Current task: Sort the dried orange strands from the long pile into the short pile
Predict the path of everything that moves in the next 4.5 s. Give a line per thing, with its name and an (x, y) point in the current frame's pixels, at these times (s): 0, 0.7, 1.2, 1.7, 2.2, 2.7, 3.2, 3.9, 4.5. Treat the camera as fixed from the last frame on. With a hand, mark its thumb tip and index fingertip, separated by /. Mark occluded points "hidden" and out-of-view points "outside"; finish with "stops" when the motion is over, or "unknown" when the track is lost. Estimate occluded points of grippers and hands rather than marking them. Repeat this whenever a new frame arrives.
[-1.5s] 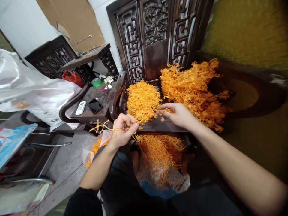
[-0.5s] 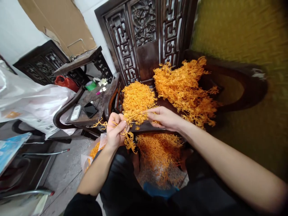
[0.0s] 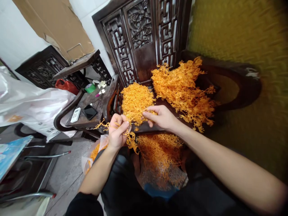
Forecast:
small orange branched sprig: (122, 131) (124, 132) (122, 132) (126, 132) (123, 129) (112, 119) (120, 126) (117, 125) (133, 125)
left hand: (128, 122)/(119, 125) (136, 136)/(126, 138) (136, 136)/(123, 136) (142, 138)/(131, 140) (135, 130)/(127, 131) (124, 114)/(121, 107) (132, 125)/(125, 102) (120, 115)/(123, 111) (135, 116)/(133, 114)
right hand: (144, 111)/(143, 116) (147, 113)/(142, 112) (152, 103)/(151, 102) (140, 139)/(146, 139) (158, 97)/(162, 103) (144, 102)/(150, 115) (139, 117)/(136, 113) (154, 110)/(149, 109) (140, 117)/(137, 112)

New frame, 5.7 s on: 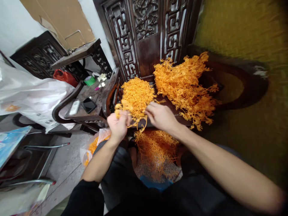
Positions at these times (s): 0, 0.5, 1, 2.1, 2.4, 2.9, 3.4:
small orange branched sprig: (131, 120) (136, 125) (140, 127) (145, 134) (145, 134) (144, 130) (144, 132)
left hand: (128, 109)/(125, 124) (139, 117)/(135, 128) (141, 127)/(132, 134) (144, 140)/(137, 141) (145, 140)/(137, 140) (143, 134)/(136, 137) (144, 134)/(136, 136)
right hand: (146, 112)/(146, 115) (140, 116)/(138, 114) (149, 108)/(149, 107) (146, 123)/(146, 125) (144, 125)/(147, 127) (143, 119)/(148, 121) (145, 126)/(143, 124)

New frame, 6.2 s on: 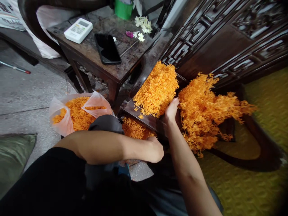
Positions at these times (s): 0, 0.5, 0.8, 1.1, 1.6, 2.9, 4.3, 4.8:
large orange branched sprig: hidden hidden hidden hidden hidden (196, 141) outside hidden
left hand: (153, 156)/(154, 158) (150, 154)/(149, 156) (149, 155)/(148, 159) (149, 157)/(148, 160) (148, 151)/(147, 153) unknown

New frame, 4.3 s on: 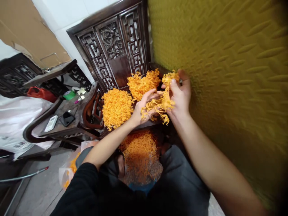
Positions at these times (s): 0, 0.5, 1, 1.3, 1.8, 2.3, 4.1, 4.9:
large orange branched sprig: (163, 101) (107, 72) (128, 118) (134, 117) (127, 123) (130, 128) (135, 132) (132, 131)
left hand: (160, 110)/(155, 91) (120, 75)/(125, 79) (131, 119)/(131, 124) (124, 121)/(124, 124) (122, 119)/(124, 119) (124, 107)/(130, 113) unknown
right hand: (173, 80)/(176, 64) (144, 108)/(144, 101) (129, 109)/(132, 93) (136, 108)/(137, 102) (135, 112)/(135, 102) (129, 117)/(130, 119) (129, 117)/(134, 120) (122, 117)/(126, 119)

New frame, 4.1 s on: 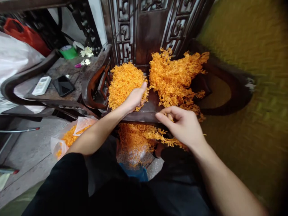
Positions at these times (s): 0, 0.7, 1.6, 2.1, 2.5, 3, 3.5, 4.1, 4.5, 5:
large orange branched sprig: (160, 135) (159, 135) (149, 134) (159, 144) (157, 147) (161, 165) (165, 154) (157, 127) (166, 138) (151, 128)
right hand: (158, 113)/(161, 117) (150, 110)/(152, 114) (153, 109)/(153, 117) (144, 121)/(150, 121) (150, 117)/(158, 131) (140, 132)/(149, 142) (146, 138)/(152, 140) (168, 122)/(162, 106) (172, 111)/(169, 104) (144, 124)/(150, 125)

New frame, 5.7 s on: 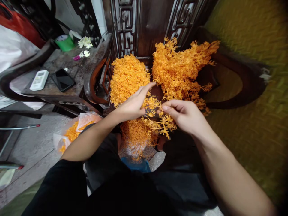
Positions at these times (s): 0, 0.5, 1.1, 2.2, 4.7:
large orange branched sprig: (158, 117) (165, 112) (151, 111) (153, 126) (190, 123)
left hand: (146, 110)/(157, 86) (150, 104)/(147, 94) (151, 100)/(150, 83) (146, 108)/(145, 108) (147, 92)/(141, 89)
right hand: (160, 107)/(160, 113) (180, 94)/(180, 98) (154, 102)/(155, 105) (151, 114)/(153, 118) (183, 106)/(186, 112)

